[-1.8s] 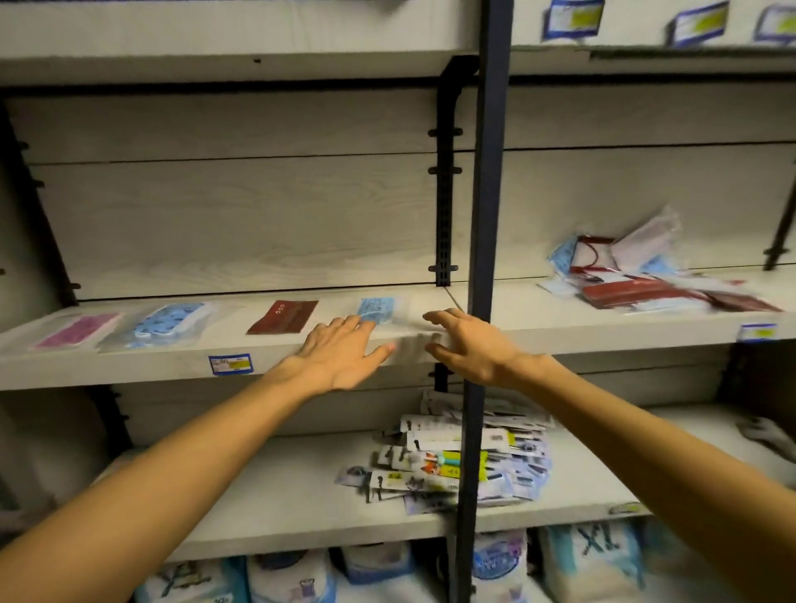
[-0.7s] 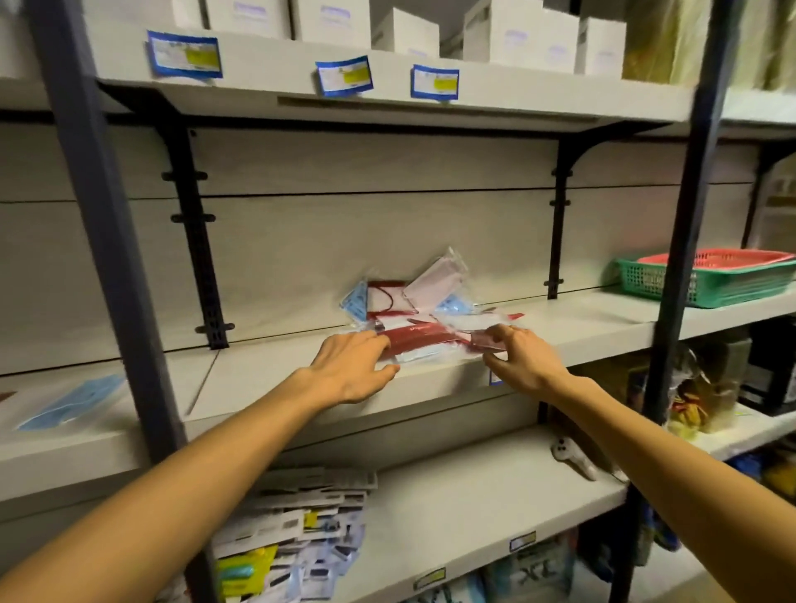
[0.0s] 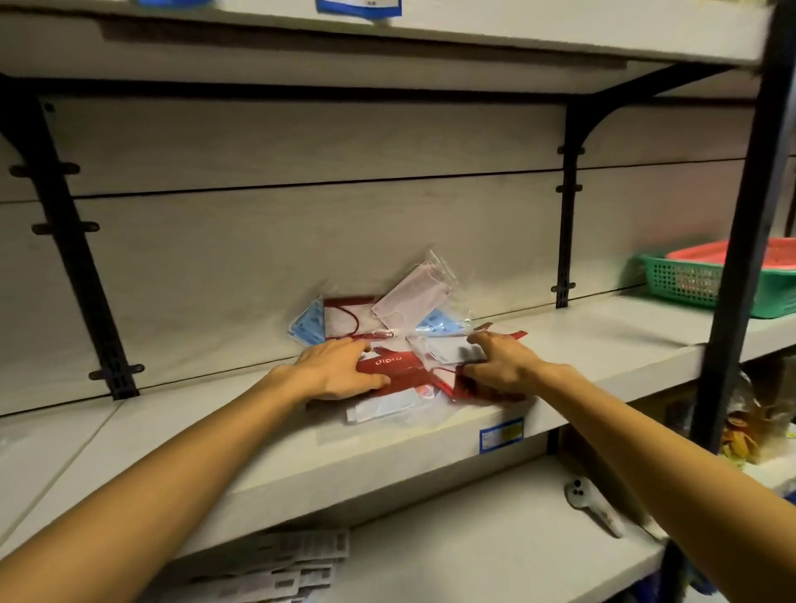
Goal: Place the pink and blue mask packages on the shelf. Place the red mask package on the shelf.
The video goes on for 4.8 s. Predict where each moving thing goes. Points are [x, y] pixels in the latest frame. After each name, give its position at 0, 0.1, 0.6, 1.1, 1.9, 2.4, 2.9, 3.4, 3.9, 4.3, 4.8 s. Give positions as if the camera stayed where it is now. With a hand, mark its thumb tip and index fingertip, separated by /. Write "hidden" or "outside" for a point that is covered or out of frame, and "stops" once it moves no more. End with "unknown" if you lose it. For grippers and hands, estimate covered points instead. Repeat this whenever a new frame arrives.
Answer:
red dipro mask package: [388, 370] [370, 379] [356, 350] [328, 353] outside outside outside outside outside stops
blue printed mask package: hidden hidden [456, 305] [448, 309] [227, 371] outside outside outside outside stops
left hand: [392, 379]/[372, 349] [392, 376]/[368, 349] [372, 333]/[353, 324] [323, 334]/[320, 329] outside outside outside outside outside outside outside/[11, 562]
right hand: [461, 368]/[466, 339] [462, 362]/[465, 342] [476, 319]/[482, 329] [462, 314]/[455, 312] [219, 406]/[231, 373] outside outside outside outside outside [173, 580]/[217, 472]

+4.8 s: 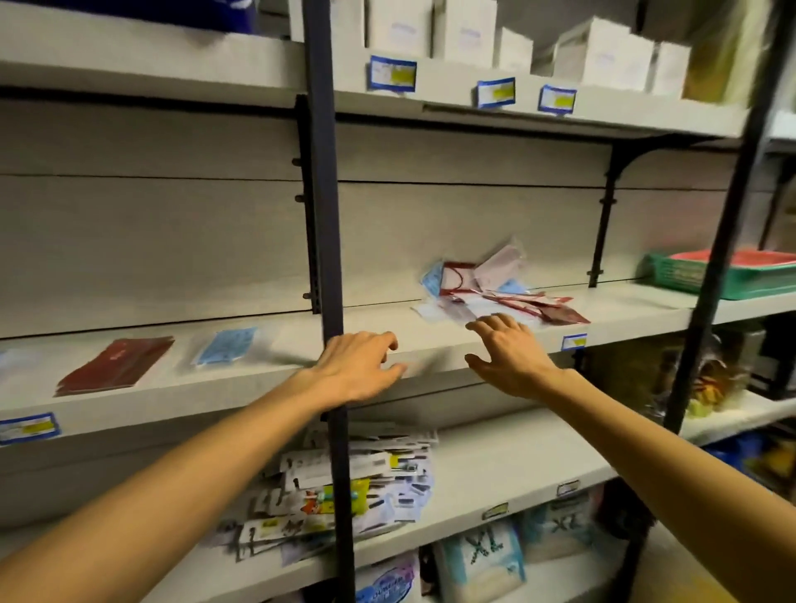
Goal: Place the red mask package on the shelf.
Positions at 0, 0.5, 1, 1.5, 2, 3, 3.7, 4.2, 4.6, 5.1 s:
red dipro mask package: hidden hidden [534, 290] [523, 286] [522, 251] [409, 293] [119, 368] [100, 358] [99, 369] [89, 370]
red dipro mask package: [560, 315] [560, 315] [560, 315] [551, 304] [553, 290] [441, 294] [204, 350] [143, 328] [136, 359] [148, 354]
left hand: [408, 361]/[397, 341] [501, 327]/[483, 313] [516, 300]/[505, 292] [517, 295]/[505, 290] [506, 271]/[501, 266] [377, 331]/[385, 316] [91, 405]/[88, 385] [77, 360]/[78, 337] [77, 368]/[82, 351] [114, 353]/[103, 338]
right hand: [464, 355]/[467, 320] [568, 335]/[572, 312] [559, 309]/[582, 322] [549, 307]/[555, 298] [559, 289]/[560, 285] [454, 297]/[453, 288] [224, 354]/[224, 341] [152, 332]/[165, 315] [140, 358]/[164, 344] [142, 355]/[181, 347]

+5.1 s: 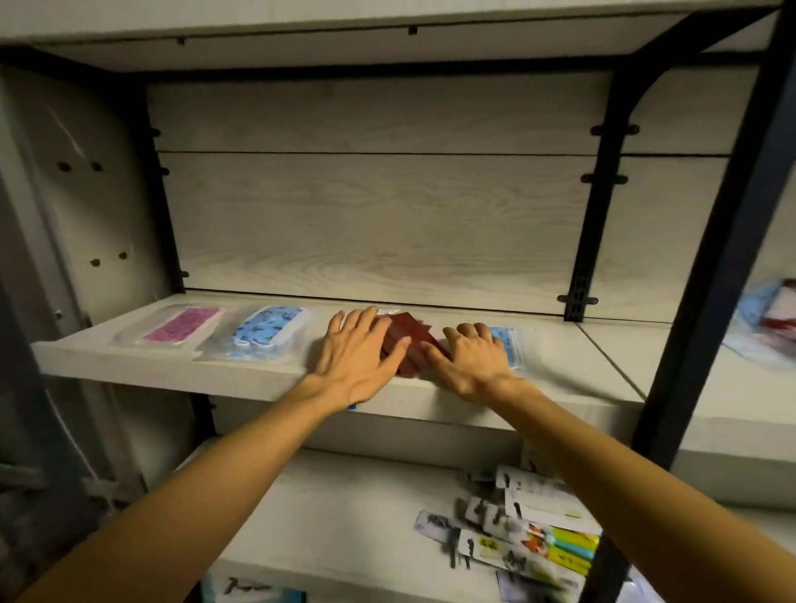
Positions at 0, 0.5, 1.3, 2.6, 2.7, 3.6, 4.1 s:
pink patterned mask package: outside outside outside outside outside outside [776, 436]
left hand: [403, 338]/[387, 317] [553, 432]/[525, 383] outside outside outside outside [722, 429]/[756, 392]
right hand: [424, 343]/[447, 338] [625, 442]/[604, 400] outside outside outside outside outside

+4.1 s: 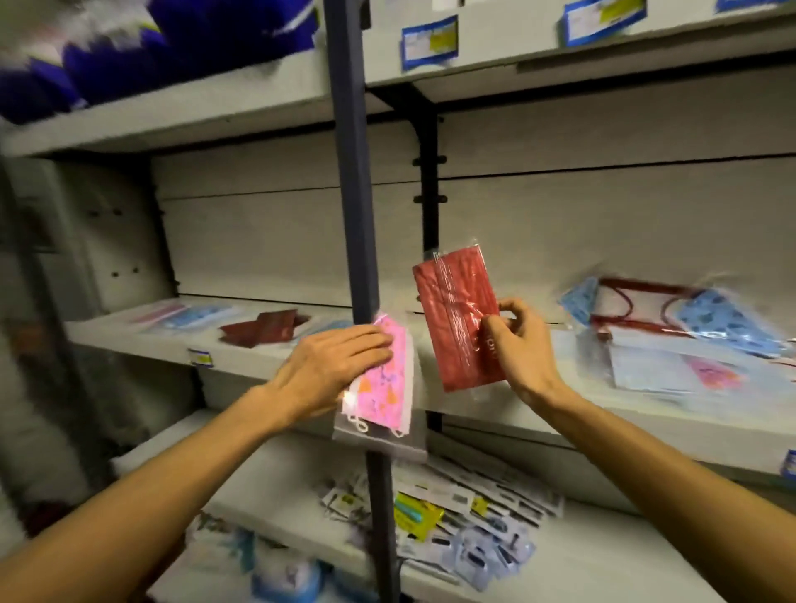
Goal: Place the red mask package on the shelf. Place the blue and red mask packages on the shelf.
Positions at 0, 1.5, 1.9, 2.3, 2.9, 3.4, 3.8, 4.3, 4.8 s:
red dipro mask package: [460, 318] [256, 334] [276, 326] stops
pink patterned mask package: [381, 378] [183, 322] [140, 301] [147, 310] [132, 313] [132, 313] [132, 313] hidden hidden
left hand: [366, 376]/[383, 350] [174, 339]/[181, 298] [138, 314]/[142, 279] [136, 317]/[155, 295] [140, 316]/[154, 300] [180, 372]/[217, 353] [314, 406]/[345, 375] [522, 373]/[526, 346] [606, 346]/[600, 335]
right hand: [488, 317]/[482, 313] [235, 306]/[245, 292] [181, 307]/[188, 302] [184, 305]/[195, 302] [183, 312]/[213, 299] [240, 368]/[273, 345] [384, 398]/[417, 364] [570, 372]/[601, 344] [660, 358]/[699, 327]

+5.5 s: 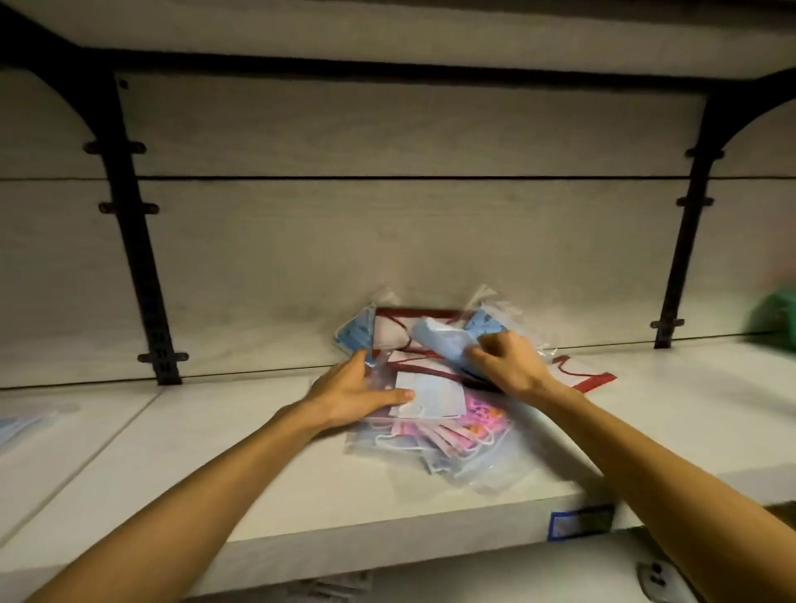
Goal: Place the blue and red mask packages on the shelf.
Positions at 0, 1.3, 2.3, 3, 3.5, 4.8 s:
plain light blue mask package: [427, 395] [274, 388] [170, 444] [100, 461] stops
plain light blue mask package: [448, 342] [340, 390] [234, 419] [150, 439] stops
red and white mask package: [400, 331] [400, 331] [400, 331] [400, 331] [400, 331] [430, 342]
left hand: [417, 394]/[375, 355] [203, 402]/[245, 387] [170, 410]/[152, 410] [277, 394]/[272, 363] [393, 355]/[376, 307] [417, 350]/[392, 363]
right hand: [468, 349]/[492, 368] [356, 346]/[348, 363] [236, 428]/[256, 394] [359, 372]/[370, 347] [482, 340]/[511, 297] [500, 312]/[509, 313]

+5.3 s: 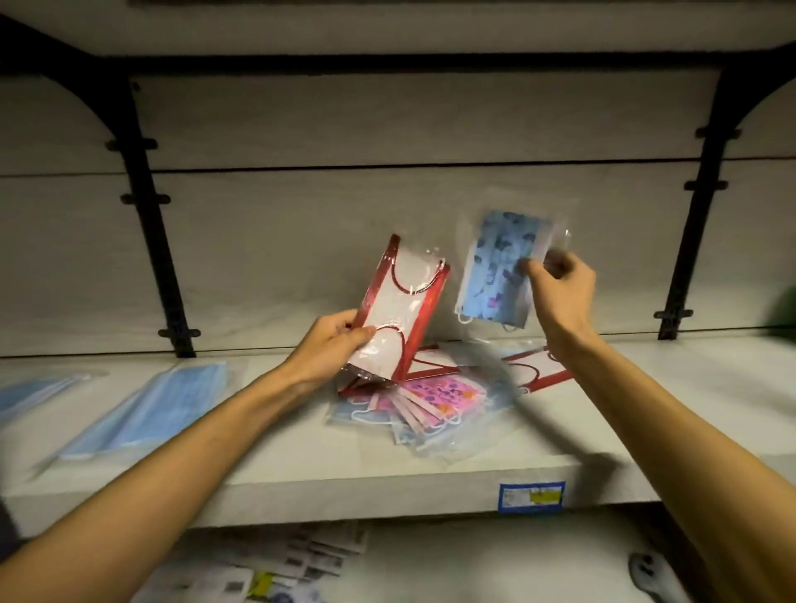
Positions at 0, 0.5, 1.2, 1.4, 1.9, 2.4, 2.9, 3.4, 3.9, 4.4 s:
red and white mask package: [399, 311] [205, 365] outside outside outside outside stops
blue cartoon-patterned mask package: [504, 269] [311, 345] outside outside outside outside outside outside outside hidden
left hand: [372, 333]/[383, 332] [142, 436]/[141, 412] outside outside outside outside outside outside outside [116, 489]/[153, 437]
right hand: [522, 264]/[526, 265] [361, 339]/[359, 328] outside outside outside outside outside outside outside [234, 558]/[271, 483]

